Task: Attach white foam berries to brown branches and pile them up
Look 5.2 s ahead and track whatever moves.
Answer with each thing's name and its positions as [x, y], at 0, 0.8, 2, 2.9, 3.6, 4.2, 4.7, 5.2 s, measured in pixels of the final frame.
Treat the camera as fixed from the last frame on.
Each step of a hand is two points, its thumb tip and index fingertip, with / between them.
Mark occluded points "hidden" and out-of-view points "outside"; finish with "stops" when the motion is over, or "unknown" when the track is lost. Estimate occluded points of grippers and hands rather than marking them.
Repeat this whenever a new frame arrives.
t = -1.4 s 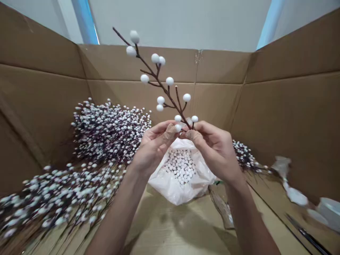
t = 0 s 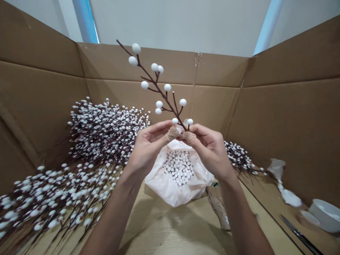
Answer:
brown branch with white berries: [168, 102] [187, 101] [193, 113] [189, 116] [184, 125] stops
left hand: [179, 131]/[177, 123] [188, 149]/[188, 155] unknown
right hand: [185, 134]/[181, 139] [183, 133]/[184, 133] [188, 127]/[187, 130] [186, 129]/[186, 131] [180, 134]/[181, 132] [179, 135]/[180, 135] [179, 138]/[181, 139] [179, 136]/[177, 135]

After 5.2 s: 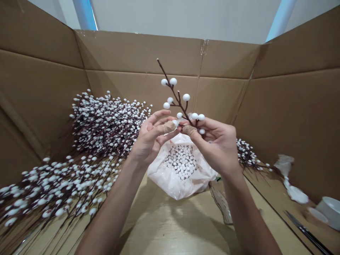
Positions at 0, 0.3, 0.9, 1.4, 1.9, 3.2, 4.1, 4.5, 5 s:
brown branch with white berries: [188, 118] [188, 119] [191, 117] [191, 117] [192, 117] [208, 116] [213, 126] [212, 133] [202, 133]
left hand: [173, 125]/[169, 113] [175, 125]/[168, 115] [177, 124]/[167, 117] [179, 125]/[169, 117] [183, 126]/[170, 117] [210, 165]/[205, 169] [205, 163]/[205, 170] [187, 173]/[189, 166] [184, 162]/[186, 166]
right hand: [184, 128]/[181, 127] [186, 128]/[182, 125] [187, 125]/[183, 123] [187, 125]/[183, 124] [188, 125]/[184, 122] [202, 112]/[203, 112] [217, 108]/[211, 112] [209, 111]/[206, 114] [198, 117]/[196, 120]

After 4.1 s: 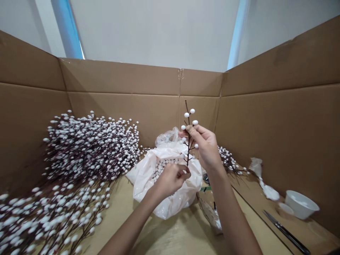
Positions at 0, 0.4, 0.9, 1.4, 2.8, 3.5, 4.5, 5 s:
brown branch with white berries: [189, 140] [187, 147] [179, 148] [177, 148] [176, 153] stops
left hand: [188, 174]/[189, 181] [173, 187]/[175, 180] [171, 176]/[174, 180] [175, 179]/[177, 183] [155, 140]/[155, 133] [157, 143]/[157, 136] [162, 146]/[159, 142] [164, 146]/[160, 140]
right hand: [188, 126]/[184, 130] [182, 129]/[181, 131] [174, 134]/[173, 137] [170, 137]/[170, 140] [167, 145]/[166, 149] [167, 146]/[166, 149] [166, 147]/[168, 155] [168, 146]/[167, 149]

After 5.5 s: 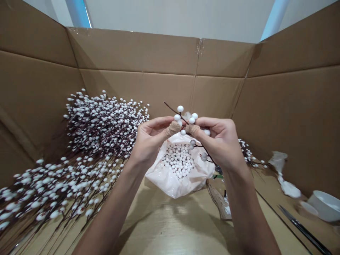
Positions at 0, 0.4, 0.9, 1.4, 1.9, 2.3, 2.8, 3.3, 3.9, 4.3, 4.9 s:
brown branch with white berries: [198, 137] [198, 137] [197, 136] [193, 137] [173, 146] [159, 150] [144, 157] [149, 170] [146, 172] [144, 168] [146, 169]
white foam berry: hidden hidden hidden hidden hidden hidden hidden hidden hidden [183, 134] [184, 121]
left hand: [182, 125]/[178, 120] [183, 127]/[179, 121] [183, 127]/[179, 121] [176, 125]/[172, 113] [151, 110]/[150, 112] [155, 114]/[158, 115] [153, 122]/[156, 121] [170, 135]/[175, 134] [171, 138]/[174, 139] [167, 136]/[168, 140] [171, 143]/[172, 149]
right hand: [186, 128]/[184, 133] [186, 127]/[183, 132] [186, 127]/[184, 133] [183, 126]/[181, 131] [166, 130]/[162, 132] [154, 136]/[150, 143] [175, 151]/[172, 155] [166, 162]/[167, 161] [172, 160]/[171, 156] [181, 139]/[179, 130] [185, 122]/[182, 116]

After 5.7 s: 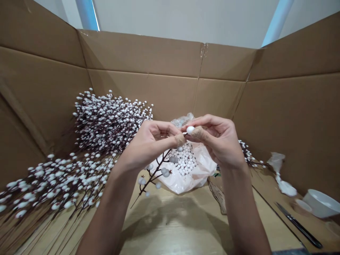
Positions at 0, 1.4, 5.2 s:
left hand: [186, 140]/[184, 145] [185, 138]/[187, 144] [201, 170]/[198, 153]
right hand: [191, 131]/[191, 127] [187, 129]/[188, 129] [198, 204]/[194, 202]

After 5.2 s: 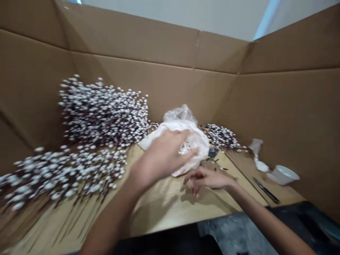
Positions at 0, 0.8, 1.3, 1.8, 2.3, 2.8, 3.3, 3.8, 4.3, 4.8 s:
brown branch with white berries: hidden [225, 137] [227, 130] [231, 130] [233, 128] [235, 123] [219, 100] [180, 123] [174, 133] [175, 132]
left hand: [200, 151]/[196, 139] [180, 131]/[171, 131] unknown
right hand: [196, 180]/[192, 181] [237, 146]/[235, 147] [244, 138]/[241, 138] [247, 135]/[245, 133] [247, 134]/[244, 133] [241, 132]/[239, 135] [215, 134]/[213, 136] [179, 148]/[177, 150] [179, 152]/[177, 154] [177, 154]/[175, 158]

